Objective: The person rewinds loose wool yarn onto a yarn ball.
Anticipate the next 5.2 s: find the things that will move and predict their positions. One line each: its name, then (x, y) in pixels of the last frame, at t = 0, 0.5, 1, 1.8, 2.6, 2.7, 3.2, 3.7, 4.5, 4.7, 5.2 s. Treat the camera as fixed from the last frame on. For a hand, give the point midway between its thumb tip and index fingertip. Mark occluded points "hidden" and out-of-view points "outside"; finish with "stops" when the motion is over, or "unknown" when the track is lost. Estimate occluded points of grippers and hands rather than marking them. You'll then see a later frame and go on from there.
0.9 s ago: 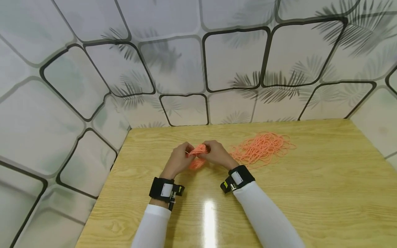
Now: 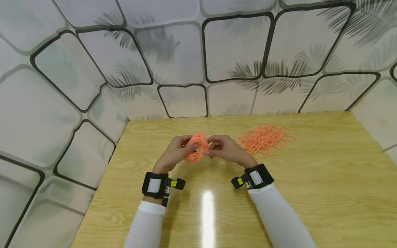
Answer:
orange yarn ball: (197, 147) (196, 152) (200, 158) (194, 143) (182, 139) (188, 143) (201, 161) (203, 163) (191, 144) (187, 141) (176, 141)
left hand: (199, 142) (199, 148) (204, 154) (194, 135) (184, 132) (189, 135) (206, 153) (208, 156) (190, 135) (186, 131) (181, 133)
right hand: (205, 148) (210, 144) (209, 141) (202, 146) (202, 163) (202, 162) (203, 153) (203, 151) (206, 156) (205, 161) (210, 167)

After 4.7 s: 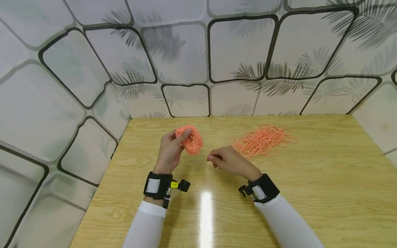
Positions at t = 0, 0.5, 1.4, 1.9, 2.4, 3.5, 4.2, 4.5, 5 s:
orange yarn ball: (190, 139) (180, 139) (208, 163) (209, 162) (207, 157) (195, 144) (205, 161) (205, 160) (201, 144)
left hand: (189, 130) (184, 132) (213, 156) (211, 155) (209, 147) (197, 133) (209, 152) (210, 151) (199, 133)
right hand: (208, 160) (212, 165) (210, 147) (211, 145) (212, 145) (210, 162) (208, 150) stops

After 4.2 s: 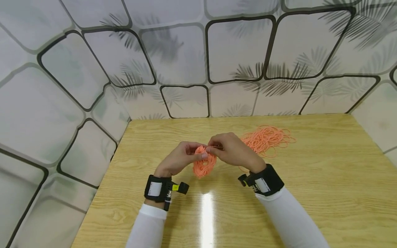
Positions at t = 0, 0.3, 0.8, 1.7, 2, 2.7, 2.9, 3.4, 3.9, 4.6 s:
orange yarn ball: (204, 161) (204, 160) (200, 144) (209, 156) (209, 157) (201, 141) (197, 138) (208, 154) (210, 156) (203, 142)
left hand: (208, 152) (209, 152) (198, 134) (213, 147) (214, 148) (201, 132) (198, 130) (213, 145) (212, 144) (202, 131)
right hand: (207, 151) (207, 149) (209, 150) (214, 147) (214, 146) (211, 154) (209, 162) (213, 147) (214, 141) (213, 149)

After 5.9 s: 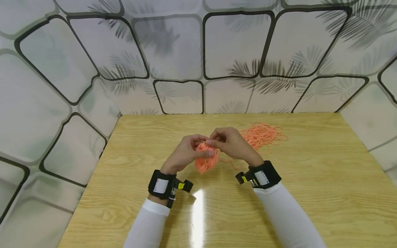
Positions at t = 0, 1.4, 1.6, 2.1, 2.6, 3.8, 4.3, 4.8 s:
orange yarn ball: (206, 157) (204, 155) (205, 156) (202, 158) (199, 148) (186, 132) (197, 139) (199, 140)
left hand: (212, 147) (207, 143) (209, 146) (209, 149) (200, 134) (183, 122) (195, 129) (196, 130)
right hand: (209, 143) (208, 146) (208, 146) (210, 144) (211, 145) (198, 160) (206, 141) (208, 138)

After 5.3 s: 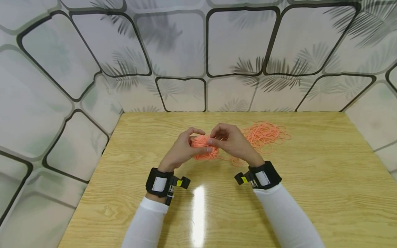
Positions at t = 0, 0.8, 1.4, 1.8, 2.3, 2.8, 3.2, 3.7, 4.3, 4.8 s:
orange yarn ball: (205, 147) (203, 144) (195, 137) (207, 153) (206, 150) (188, 133) (205, 153) (209, 156) (193, 134) (203, 151)
left hand: (208, 141) (205, 137) (197, 132) (211, 146) (209, 144) (188, 124) (208, 145) (213, 149) (193, 125) (208, 145)
right hand: (210, 140) (209, 140) (207, 156) (212, 142) (213, 136) (207, 158) (210, 147) (210, 140) (205, 153) (211, 148)

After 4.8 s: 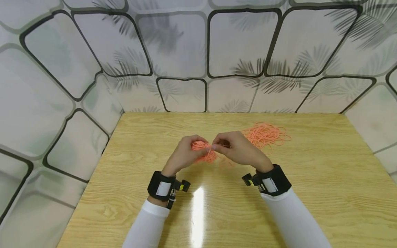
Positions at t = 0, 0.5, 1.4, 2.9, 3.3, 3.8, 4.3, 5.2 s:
orange yarn ball: (203, 152) (207, 153) (189, 136) (188, 135) (190, 135) (152, 128) (194, 145) (200, 145)
left hand: (208, 145) (211, 147) (191, 131) (187, 124) (188, 123) (150, 116) (199, 136) (199, 135)
right hand: (212, 149) (212, 142) (209, 160) (208, 162) (208, 159) (227, 152) (211, 156) (210, 154)

